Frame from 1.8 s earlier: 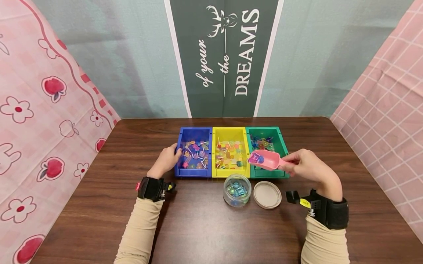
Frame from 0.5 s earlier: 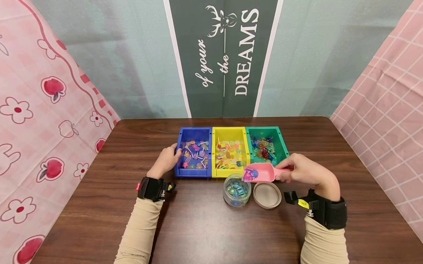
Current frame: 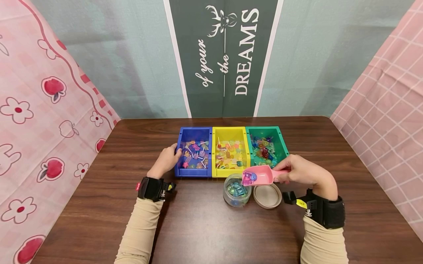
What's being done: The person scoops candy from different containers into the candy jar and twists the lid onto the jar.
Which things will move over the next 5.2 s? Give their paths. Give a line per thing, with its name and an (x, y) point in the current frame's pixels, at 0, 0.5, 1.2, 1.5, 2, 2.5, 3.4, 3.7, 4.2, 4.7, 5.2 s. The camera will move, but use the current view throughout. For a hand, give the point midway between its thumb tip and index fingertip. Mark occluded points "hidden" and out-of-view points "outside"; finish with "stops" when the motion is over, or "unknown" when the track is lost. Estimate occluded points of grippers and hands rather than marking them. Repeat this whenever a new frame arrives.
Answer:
pink plastic scoop: (262, 175) (261, 177) (261, 176) (260, 176) (260, 176) (261, 175) (272, 164) (276, 160) stops

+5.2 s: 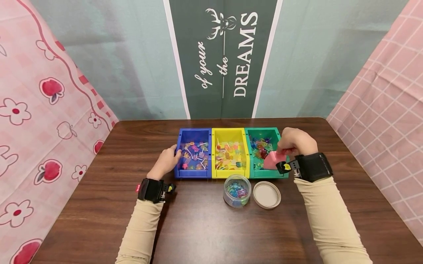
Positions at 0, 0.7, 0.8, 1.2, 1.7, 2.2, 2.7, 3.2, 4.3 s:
right hand: (289, 154) (286, 155) (285, 155) (281, 150) (286, 155) (287, 163) (287, 166) (283, 169) (278, 168)

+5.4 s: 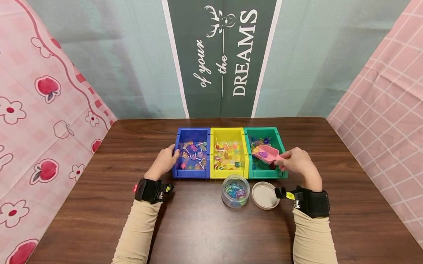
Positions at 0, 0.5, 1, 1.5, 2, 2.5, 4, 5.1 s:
pink plastic scoop: (269, 154) (270, 154) (270, 154) (271, 155) (271, 156) (267, 165) (255, 177) (274, 163)
right hand: (282, 163) (283, 163) (285, 163) (287, 165) (289, 166) (284, 175) (268, 179) (290, 165)

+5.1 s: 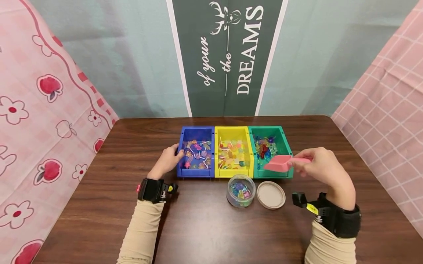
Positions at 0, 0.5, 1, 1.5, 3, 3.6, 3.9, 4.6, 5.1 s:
pink plastic scoop: (281, 163) (277, 164) (272, 163) (269, 163) (269, 162) (268, 156) stops
right hand: (297, 164) (291, 164) (285, 163) (279, 163) (281, 165) stops

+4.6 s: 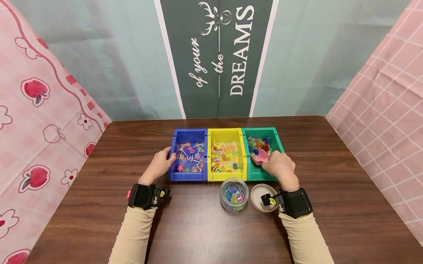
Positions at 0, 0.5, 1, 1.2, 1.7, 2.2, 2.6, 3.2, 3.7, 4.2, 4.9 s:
pink plastic scoop: (262, 157) (262, 157) (263, 156) (264, 156) (268, 155) (270, 154) (271, 153) (274, 153) (271, 157) (266, 165) (260, 181)
right hand: (272, 168) (272, 168) (273, 169) (275, 167) (281, 164) (284, 164) (285, 163) (289, 163) (288, 168) (285, 175) (277, 188)

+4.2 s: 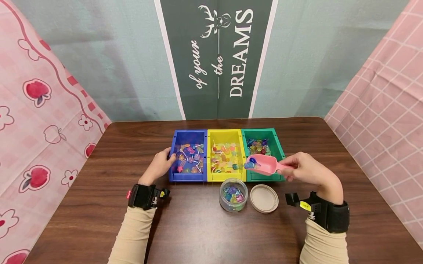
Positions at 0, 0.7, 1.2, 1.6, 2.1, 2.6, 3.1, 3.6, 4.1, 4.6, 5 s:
pink plastic scoop: (265, 165) (259, 181) (259, 184) (258, 182) (257, 181) (257, 181) (264, 181) (268, 184) (269, 170) (270, 163) (273, 165)
right hand: (284, 175) (276, 188) (276, 190) (273, 185) (273, 185) (274, 185) (283, 186) (288, 188) (287, 175) (286, 165) (290, 165)

